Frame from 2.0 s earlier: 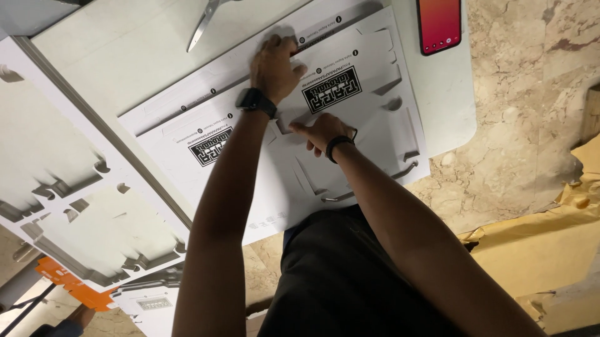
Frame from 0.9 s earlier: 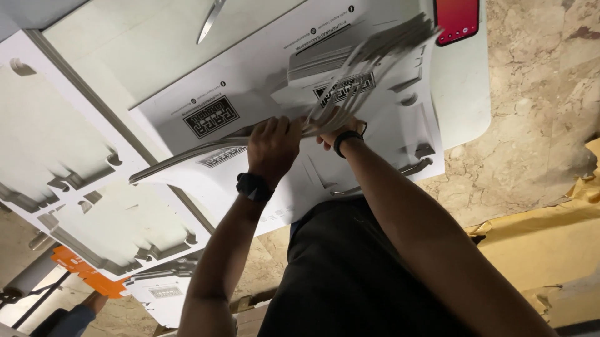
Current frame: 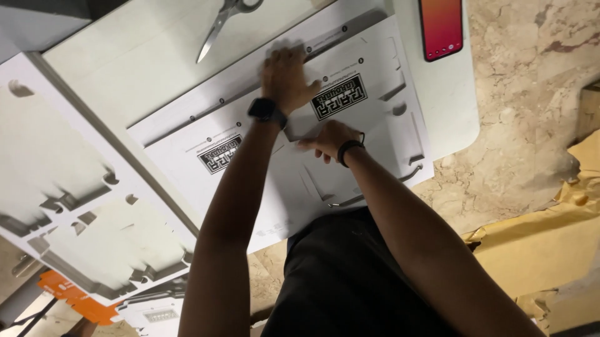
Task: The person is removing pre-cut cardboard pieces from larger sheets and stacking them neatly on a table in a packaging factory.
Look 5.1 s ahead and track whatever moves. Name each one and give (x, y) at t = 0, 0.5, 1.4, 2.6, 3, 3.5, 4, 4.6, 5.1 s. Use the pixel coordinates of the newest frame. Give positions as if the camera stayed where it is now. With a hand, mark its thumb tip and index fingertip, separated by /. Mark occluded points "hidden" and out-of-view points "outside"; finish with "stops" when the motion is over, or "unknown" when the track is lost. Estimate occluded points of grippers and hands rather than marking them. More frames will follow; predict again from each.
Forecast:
stack of printed white die-cut cardboard sheets: (292, 140) (296, 140) (297, 142) (298, 136) (292, 143) (288, 150) (283, 162) (278, 141) (279, 139)
left hand: (319, 80)/(304, 51) (362, 53)/(361, 37) (381, 53)/(386, 34) (307, 82)/(293, 66) (283, 108)/(264, 98) (282, 131)/(273, 131) (276, 149)/(272, 152) (267, 113)/(262, 110) (196, 180)/(159, 180)
right hand: (296, 143)/(320, 158) (320, 142)/(320, 157) (318, 143)/(319, 156) (298, 144)/(318, 155) (300, 142)/(315, 154) (299, 133)/(313, 155) (302, 129)/(312, 147) (295, 147)/(316, 154) (293, 147)/(310, 153)

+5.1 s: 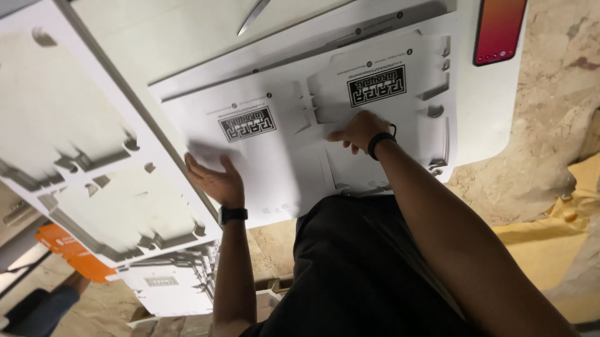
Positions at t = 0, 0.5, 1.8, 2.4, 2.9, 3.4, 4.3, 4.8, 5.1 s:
stack of printed white die-cut cardboard sheets: (314, 126) (318, 134) (321, 140) (327, 165) (341, 160) (326, 159) (312, 148) (322, 138) (314, 148)
left hand: (222, 157)/(187, 153) (212, 178)/(194, 183) (270, 214)/(272, 213) (305, 249)/(284, 241) (405, 263)/(396, 275) (278, 249)/(272, 240) (219, 197)/(217, 195) (214, 142)/(195, 140) (227, 149)/(197, 138)
right hand: (328, 138)/(344, 145) (332, 140)/(344, 147) (332, 159)/(346, 170) (331, 164)/(349, 173) (338, 144)/(349, 148) (333, 163)/(345, 168) (341, 150)/(344, 162) (350, 135)/(354, 131) (291, 79)/(282, 55)

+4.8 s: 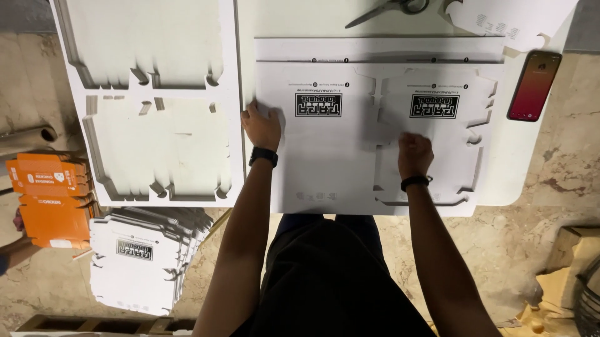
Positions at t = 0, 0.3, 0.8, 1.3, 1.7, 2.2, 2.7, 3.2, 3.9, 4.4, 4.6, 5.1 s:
stack of printed white die-cut cardboard sheets: (375, 136) (374, 134) (375, 128) (376, 124) (370, 127) (377, 124) (371, 128) (372, 122) (368, 119) stops
left hand: (271, 113)/(255, 104) (298, 110)/(279, 87) (364, 94)/(311, 68) (359, 90)/(309, 67) (347, 85)/(305, 73) (337, 97)/(309, 75) (288, 81)/(286, 56) (273, 76)/(260, 64) (274, 83)/(258, 68) (264, 95)/(251, 80) (265, 96)/(254, 90) (267, 106)/(256, 97)
right hand: (403, 138)/(405, 138) (374, 72)/(375, 50) (360, 68)/(372, 65) (355, 77)/(369, 74) (343, 84)/(352, 88) (348, 90)/(356, 86) (350, 85)/(358, 77) (272, 89)/(278, 115) (272, 83)/(274, 111) (265, 112)/(272, 128) (263, 112)/(274, 127) (264, 111)/(271, 123)

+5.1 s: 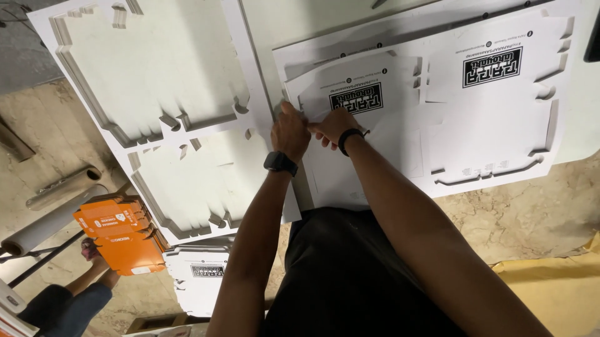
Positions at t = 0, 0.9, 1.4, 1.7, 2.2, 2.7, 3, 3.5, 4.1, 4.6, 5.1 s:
stack of printed white die-cut cardboard sheets: (422, 114) (424, 120) (423, 123) (425, 123) (424, 122) (422, 123) (425, 123) (420, 128) (426, 127) (420, 122) (417, 120)
left hand: (306, 119)/(293, 113) (313, 156)/(298, 140) (267, 145)/(264, 127) (228, 132)/(230, 111) (223, 130)/(225, 124) (328, 185)/(307, 164) (324, 178)/(309, 163) (328, 172)/(308, 156) (319, 158)/(310, 158) (327, 172)/(319, 173) (318, 185)/(306, 185)
right hand: (307, 129)/(317, 138) (338, 133)/(340, 146) (344, 163)/(347, 172) (354, 160)/(356, 169) (354, 159)/(356, 169) (360, 157)/(359, 168) (383, 163)/(381, 168) (380, 161)/(380, 167) (323, 179)/(338, 187) (329, 171)/(332, 176) (318, 174)/(328, 181)

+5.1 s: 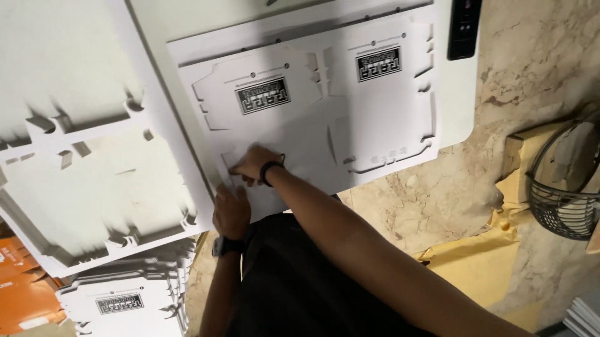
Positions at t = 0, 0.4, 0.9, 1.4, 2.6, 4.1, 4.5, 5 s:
left hand: (238, 187)/(227, 190) (241, 186)/(225, 199) (245, 183)/(231, 199) (239, 202)/(226, 211) (275, 193)/(271, 202) (274, 192)/(282, 199) (276, 197)/(282, 201) (268, 192)/(275, 199)
right hand: (230, 173)/(243, 179) (255, 196)/(276, 202) (262, 194)/(275, 193) (259, 199)/(266, 188) (284, 191)/(254, 151) (275, 195)/(256, 152) (291, 184)/(254, 152) (281, 199)/(252, 152)

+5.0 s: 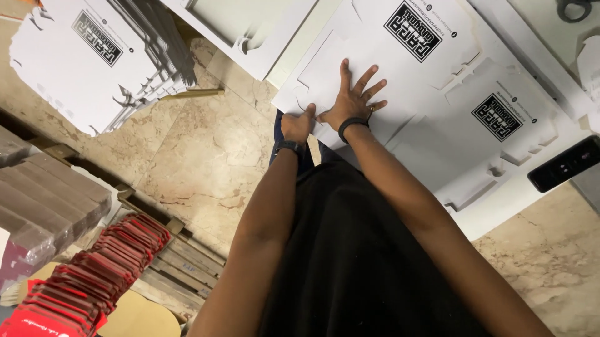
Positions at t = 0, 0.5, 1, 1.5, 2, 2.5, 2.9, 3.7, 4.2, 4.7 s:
stack of printed white die-cut cardboard sheets: (431, 101) (431, 98) (433, 97) (429, 99) (429, 109) (411, 106) (412, 108) (409, 103) (421, 107) (425, 108)
left hand: (314, 106)/(307, 118) (322, 113)/(318, 118) (311, 101)/(299, 91) (316, 100)/(291, 104) (327, 100)/(307, 72) (352, 147)/(405, 114) stops
right hand: (318, 121)/(349, 61) (346, 117)/(350, 58) (301, 97)/(353, 57) (311, 94)/(352, 60) (370, 153)/(369, 159) (375, 164)/(351, 159) (365, 169)/(362, 151) (367, 162)/(359, 152) (389, 153)/(380, 163) (391, 155)/(374, 163)

